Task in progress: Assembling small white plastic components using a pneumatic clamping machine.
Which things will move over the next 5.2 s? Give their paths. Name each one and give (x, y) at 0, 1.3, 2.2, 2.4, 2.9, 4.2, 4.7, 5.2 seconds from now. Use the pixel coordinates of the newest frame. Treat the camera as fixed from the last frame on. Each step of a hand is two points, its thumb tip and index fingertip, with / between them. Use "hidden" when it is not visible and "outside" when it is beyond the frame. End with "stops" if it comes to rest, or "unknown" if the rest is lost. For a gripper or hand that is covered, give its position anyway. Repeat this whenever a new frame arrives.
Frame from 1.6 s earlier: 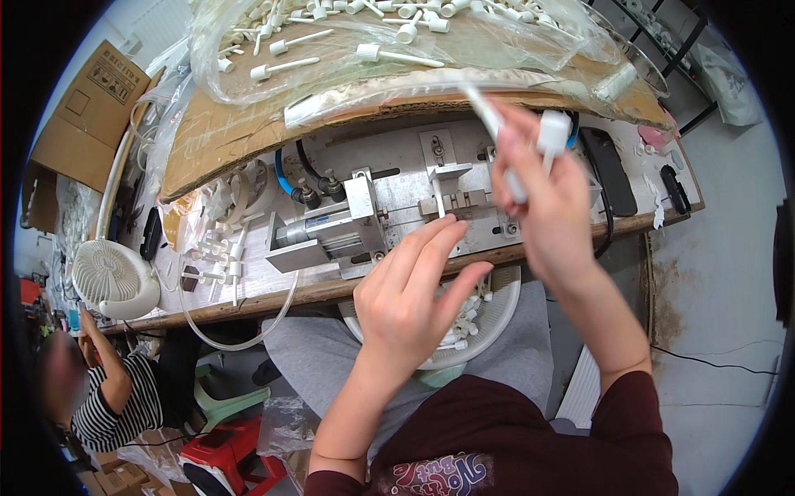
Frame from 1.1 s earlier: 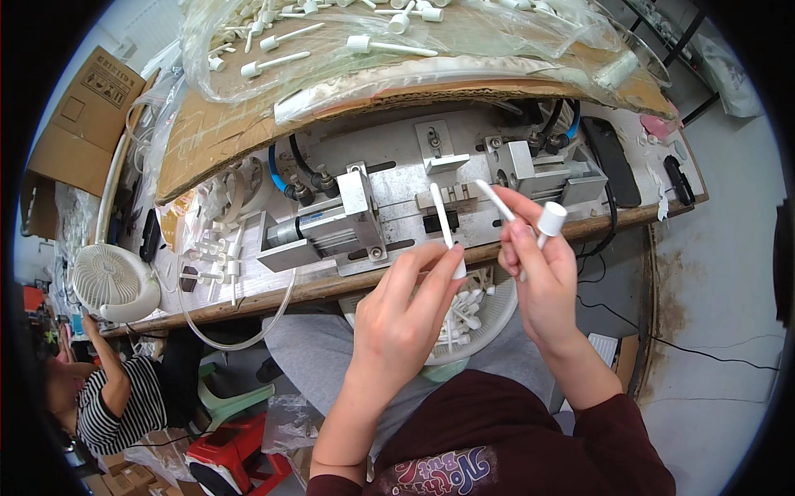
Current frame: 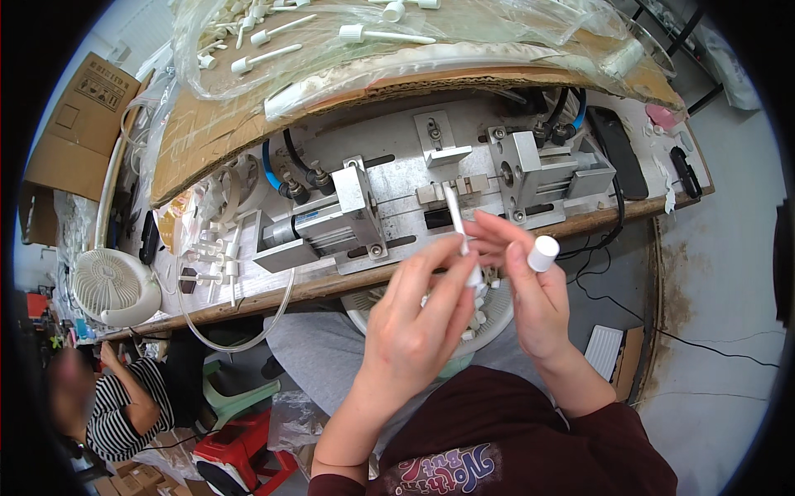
white plastic applicator cap: (542, 254) (430, 244) (438, 190) (437, 188) hidden hidden hidden hidden
white plastic applicator cap: hidden hidden (432, 31) (481, 53) (487, 260) (451, 216) hidden hidden
white plastic applicator cap: hidden hidden (428, 12) (461, 17) (463, 174) (454, 232) (438, 195) (451, 214)
white plastic applicator cap: hidden hidden hidden hidden (505, 131) (503, 245) (539, 224) (528, 198)
left hand: (467, 290)/(469, 253) (457, 292)/(436, 251) (453, 251)/(453, 224) (451, 254)/(451, 223) (477, 318)/(485, 275) (474, 276)/(465, 247) (443, 253)/(449, 228) (398, 74)/(376, 35)
right hand: (518, 242)/(482, 217) (364, 41)/outside (441, 22)/(408, 5) (492, 40)/(458, 11) (497, 202)/(482, 158) (491, 268)/(483, 242) (551, 238)/(527, 230) (523, 253)/(523, 200)

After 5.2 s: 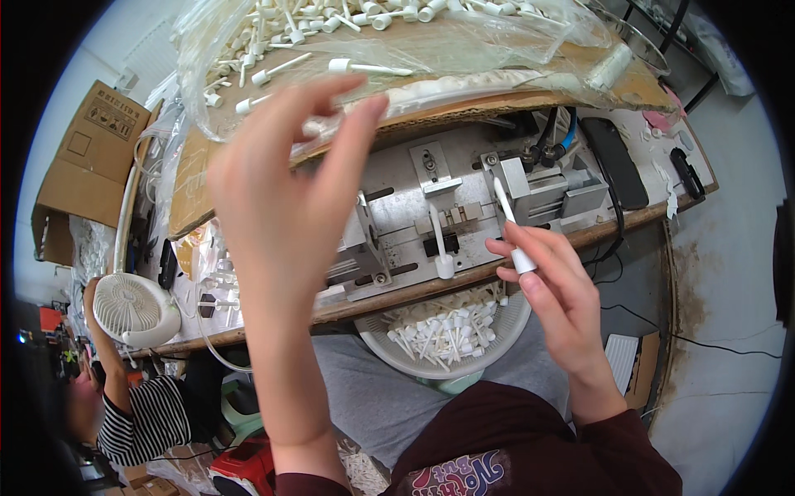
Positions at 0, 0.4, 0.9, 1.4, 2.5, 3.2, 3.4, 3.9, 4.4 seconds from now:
white plastic applicator cap: (512, 226) (441, 255) (432, 221) (435, 269) hidden hidden hidden hidden hidden
white plastic applicator cap: (363, 67) (375, 75) (349, 118) (363, 290) (435, 223) hidden hidden hidden hidden
white plastic applicator cap: (255, 103) (255, 103) (255, 103) (258, 100) (518, 162) (434, 251) (433, 224) (431, 218) (446, 355)
white plastic applicator cap: (277, 71) (277, 71) (277, 71) (268, 73) (589, 183) (591, 275) hidden hidden hidden
left hand: (377, 122)/(354, 85) (370, 82)/(372, 64) (363, 158)/(346, 117) (379, 338)/(356, 313) (449, 279)/(446, 254) (437, 290)/(436, 260) (443, 281)/(447, 255) (443, 275)/(442, 254) (444, 368)/(445, 352)
right hand: (512, 278)/(508, 227) (465, 302)/(451, 277) (463, 288)/(449, 256) (263, 101)/(270, 64) (502, 193)/(515, 134) (589, 284)/(568, 261) (594, 273)/(568, 265) (515, 302)/(513, 298) (494, 315)/(494, 314)

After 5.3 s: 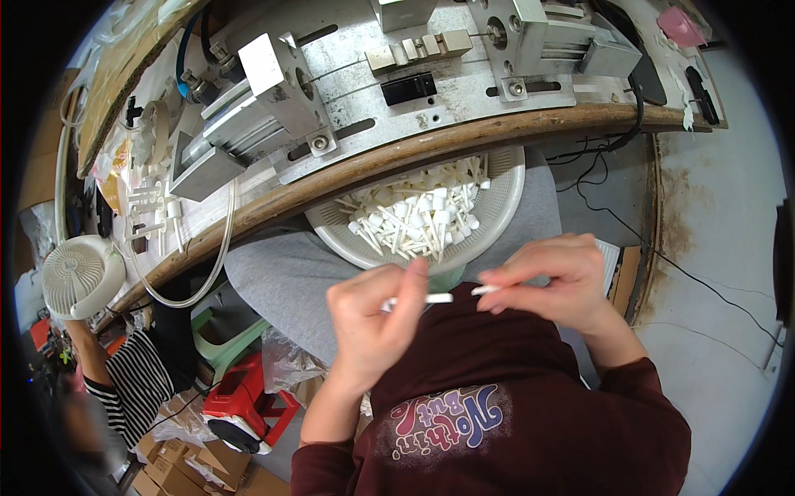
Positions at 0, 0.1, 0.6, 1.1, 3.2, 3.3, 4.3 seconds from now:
white plastic applicator cap: (422, 299) (432, 298) (450, 281) (403, 109) hidden hidden hidden
left hand: (413, 259)/(409, 289) (424, 262)/(414, 293) (425, 262)/(412, 290) (430, 168)/(421, 121) (421, 285)/(417, 285) (420, 285)/(417, 284) (187, 218)/(151, 193)
right hand: (484, 298)/(487, 280) (469, 309)/(475, 287) (462, 281)/(472, 273) (487, 191)/(483, 151) (442, 260)/(425, 249) (440, 256)/(420, 245) unknown

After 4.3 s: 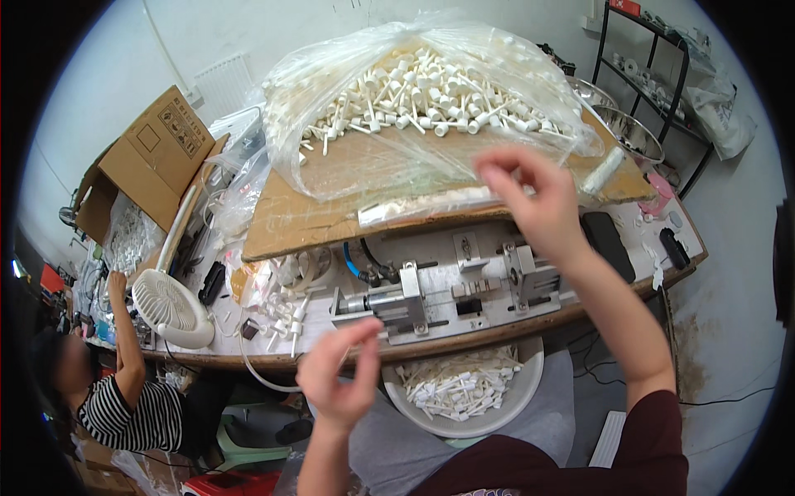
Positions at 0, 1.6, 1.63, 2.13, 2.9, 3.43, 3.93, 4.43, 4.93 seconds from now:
clear plastic bag of white parts: (422, 102) (425, 103) (427, 102) (423, 117) (415, 113) (439, 108) stops
white plastic applicator cap: hidden hidden hidden hidden hidden hidden (442, 172) (440, 165) (439, 269)
white plastic applicator cap: hidden hidden hidden hidden hidden hidden (478, 166) (502, 153) (508, 294)
left hand: (366, 336)/(364, 317) (319, 162)/(316, 158) (320, 164)/(317, 159) (322, 180)/(317, 171) (337, 206)/(308, 165) (447, 211)/(443, 174) (453, 188)/(441, 165) (441, 178)/(432, 162) (451, 308)/(442, 273)
right hand: (485, 174)/(476, 164) (438, 139)/(422, 126) (442, 143)/(426, 131) (454, 161)/(452, 159) (456, 40)/(440, 20) (483, 169)/(483, 139) (468, 172)/(474, 145) (483, 177)/(492, 153) (498, 323)/(511, 298)

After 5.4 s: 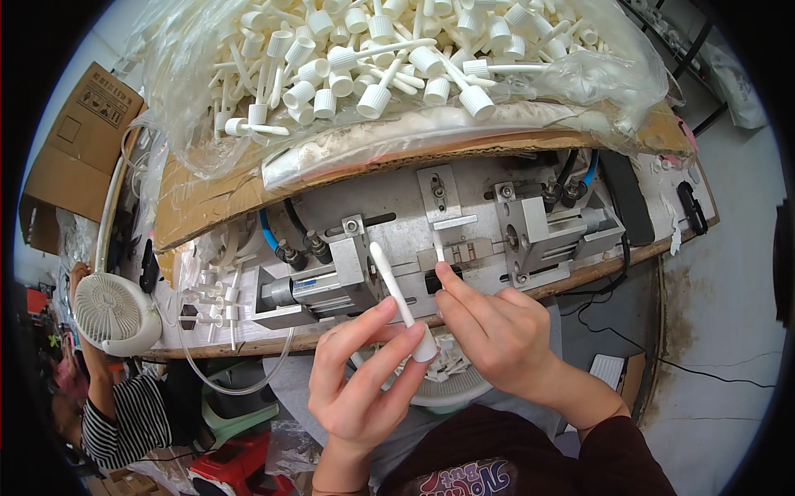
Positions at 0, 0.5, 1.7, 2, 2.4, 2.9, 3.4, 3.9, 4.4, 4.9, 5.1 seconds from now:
white plastic applicator cap: (402, 308) (422, 305) (457, 281) (439, 254) (449, 284) hidden hidden hidden hidden hidden hidden
white plastic applicator cap: (440, 254) (444, 259) (446, 312) hidden hidden hidden hidden hidden hidden hidden hidden
white plastic applicator cap: hidden hidden hidden (352, 64) (367, 215) (441, 254) (444, 276) hidden hidden hidden hidden
white plastic applicator cap: (380, 91) (380, 91) (380, 91) (380, 91) (380, 91) (397, 104) (465, 253) (441, 253) (444, 292) hidden hidden
white plastic applicator cap: hidden hidden hidden hidden hidden hidden hidden hidden (349, 59) (417, 297) (436, 292)
white plastic applicator cap: hidden hidden hidden hidden hidden hidden hidden hidden hidden (401, 79) (417, 88)
left hand: (418, 351)/(411, 329) (425, 347)/(427, 321) (338, 120)/(352, 74) (346, 67)/(354, 45) (406, 267)/(384, 222) (448, 322)/(452, 295) (434, 317)/(434, 290) (327, 80)/(324, 52) (352, 76)/(349, 63) (441, 319)/(421, 320) (455, 334)/(449, 306)
right hand: (457, 313)/(454, 299) (455, 319)/(451, 298) (477, 330)/(474, 309) (460, 320)/(456, 304) (449, 269)/(462, 234) (387, 129)/(399, 100) (477, 297)/(471, 266) (470, 320)/(464, 304) (460, 283)/(467, 258) (423, 86)/(421, 83) (425, 106)/(432, 85)

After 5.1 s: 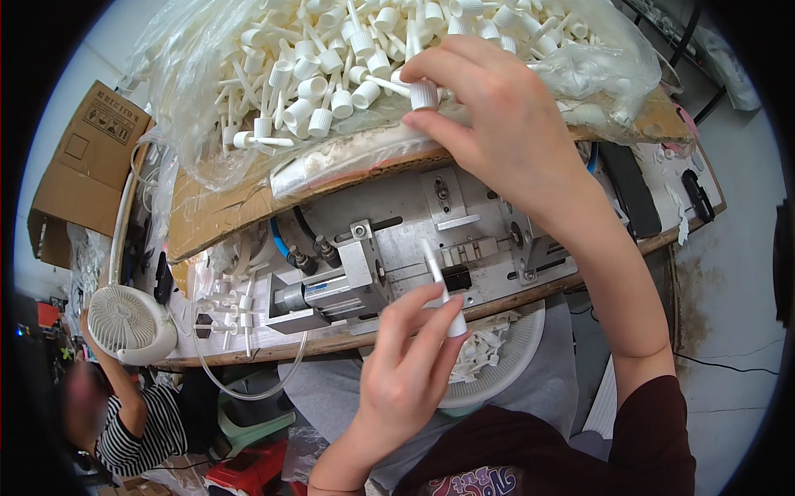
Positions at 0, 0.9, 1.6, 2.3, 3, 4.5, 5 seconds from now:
white plastic applicator cap: (412, 93) (471, 281) (448, 255) (456, 283) hidden hidden hidden
white plastic applicator cap: hidden hidden (395, 81) (246, 156) (447, 251) hidden hidden
white plastic applicator cap: hidden hidden hidden hidden (414, 74) (451, 311) hidden
white plastic applicator cap: hidden hidden hidden hidden hidden (380, 124) (449, 263)
left hand: (464, 332)/(456, 304) (369, 128)/(377, 99) (390, 81)/(387, 72) (281, 163)/(270, 92) (456, 318)/(459, 289) (391, 167)/(385, 120) (458, 328)/(460, 301)
right hand: (422, 110)/(426, 90) (493, 329)/(486, 307) (480, 323)/(458, 294) (463, 281)/(460, 251) (425, 103)/(433, 75) (480, 157)/(488, 107) (448, 133)/(450, 98)

